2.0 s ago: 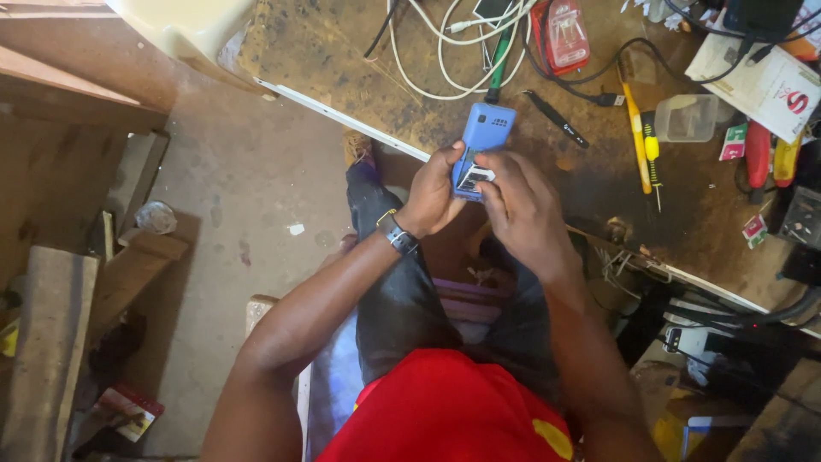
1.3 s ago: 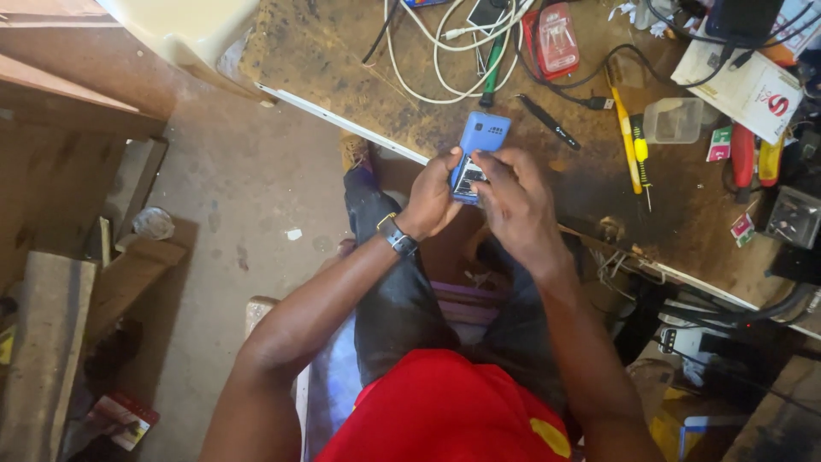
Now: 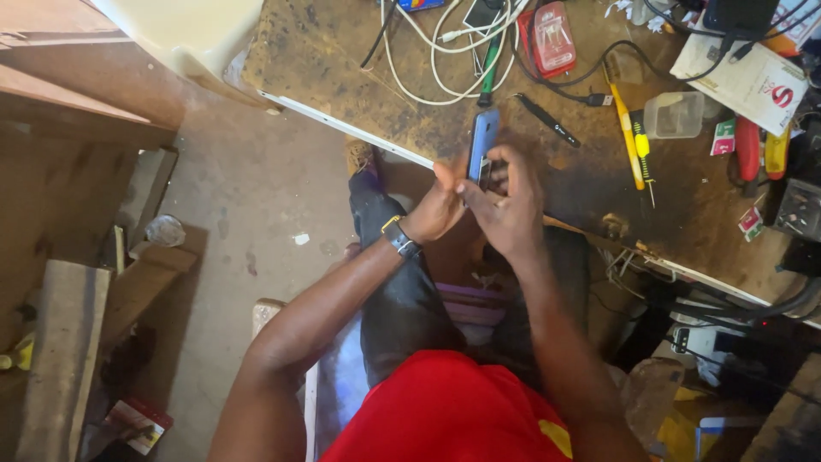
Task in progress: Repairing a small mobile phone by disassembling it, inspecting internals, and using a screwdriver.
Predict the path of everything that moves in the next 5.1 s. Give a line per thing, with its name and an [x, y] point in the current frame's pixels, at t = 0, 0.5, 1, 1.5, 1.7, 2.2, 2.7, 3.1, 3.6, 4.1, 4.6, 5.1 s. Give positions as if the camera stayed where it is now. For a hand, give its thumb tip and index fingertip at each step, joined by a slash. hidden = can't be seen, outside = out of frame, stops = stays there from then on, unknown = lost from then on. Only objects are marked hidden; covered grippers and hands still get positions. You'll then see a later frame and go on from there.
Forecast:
small blue keypad phone: [481, 150] [508, 162] [492, 168] [495, 172] stops
left hand: [441, 168]/[496, 136] [507, 187]/[498, 124] [494, 186]/[488, 144] [497, 185]/[487, 151] [497, 184]/[486, 149] [506, 183]/[494, 153] [510, 185]/[495, 159] [511, 184]/[495, 160] [511, 185]/[495, 160] [508, 183]/[495, 161] [511, 185]/[494, 156] [513, 184]/[498, 153]
right hand: [456, 182]/[492, 151] [523, 164]/[514, 143] [501, 173]/[498, 152] [506, 179]/[497, 152] [505, 185]/[491, 151] [507, 186]/[492, 152] stops

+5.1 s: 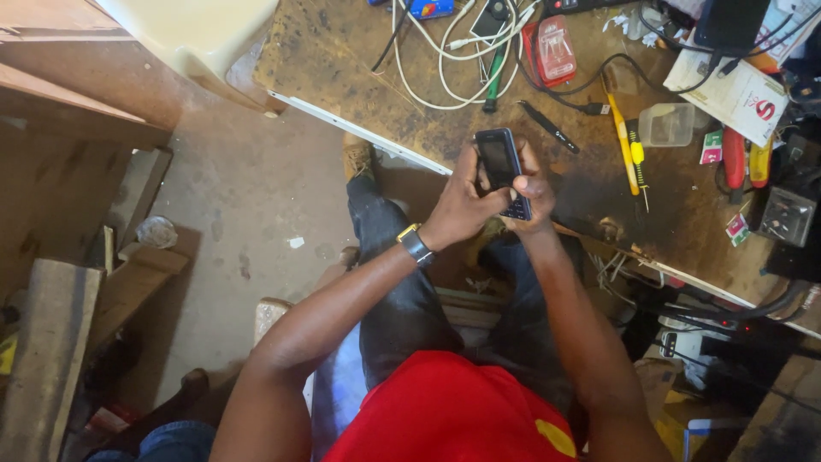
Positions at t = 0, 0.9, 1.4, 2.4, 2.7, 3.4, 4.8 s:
left hand: [516, 184]/[501, 155] [517, 181]/[503, 156] [516, 182]/[500, 157] [515, 182]/[499, 159] [517, 181]/[500, 160] [515, 183]/[501, 158] [498, 161]/[511, 158]
right hand: [515, 187]/[499, 154] [512, 187]/[498, 153] [512, 187]/[496, 153] [512, 185]/[493, 153] [513, 187]/[496, 152] [512, 185]/[499, 150] [509, 193]/[521, 183]

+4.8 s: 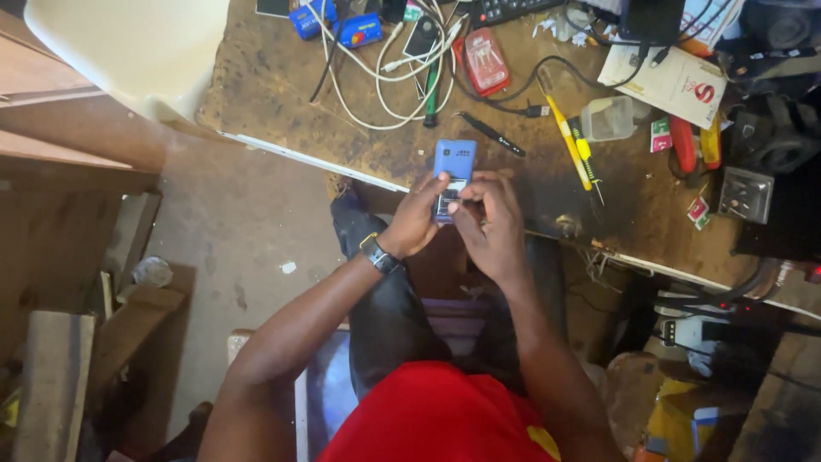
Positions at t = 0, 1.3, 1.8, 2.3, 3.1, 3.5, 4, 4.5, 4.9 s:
small blue keypad phone: [452, 180] [462, 191] [464, 200] [458, 189] [460, 172] stops
black and white phone battery: [450, 199] [464, 213] [463, 217] [459, 205] [461, 188] stops
left hand: [448, 171]/[463, 166] [471, 189]/[485, 197] [469, 201]/[480, 201] [453, 186]/[479, 187] [456, 173]/[480, 168] [456, 176]/[475, 165] stops
right hand: [455, 201]/[465, 191] [609, 55]/[625, 57] unknown

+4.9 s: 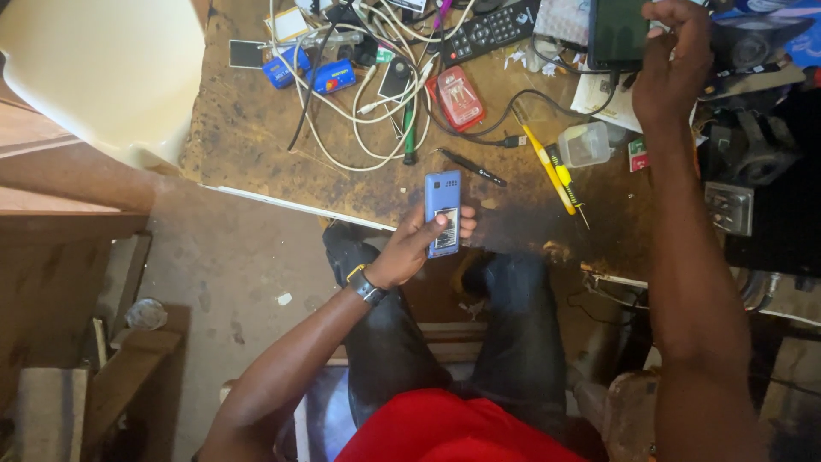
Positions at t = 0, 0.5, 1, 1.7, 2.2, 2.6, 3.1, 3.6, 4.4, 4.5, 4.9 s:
right hand: [665, 34]/[659, 14] [671, 21]/[662, 10] [647, 11]/[649, 23] outside/[653, 15] [671, 16]/[646, 22] [660, 18]/[649, 1] [662, 28]/[644, 12] [679, 13]/[656, 19] [682, 9]/[665, 7] [680, 6]/outside [659, 17]/[643, 6]

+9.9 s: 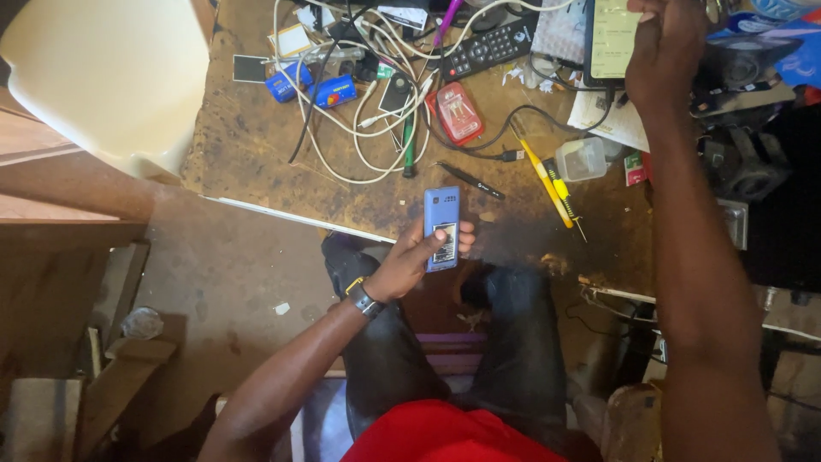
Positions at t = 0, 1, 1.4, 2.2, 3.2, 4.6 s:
right hand: [653, 19]/[642, 11] [674, 16]/[667, 2] [675, 26]/outside [662, 48]/[650, 25] [661, 20]/outside [664, 8]/[646, 23]

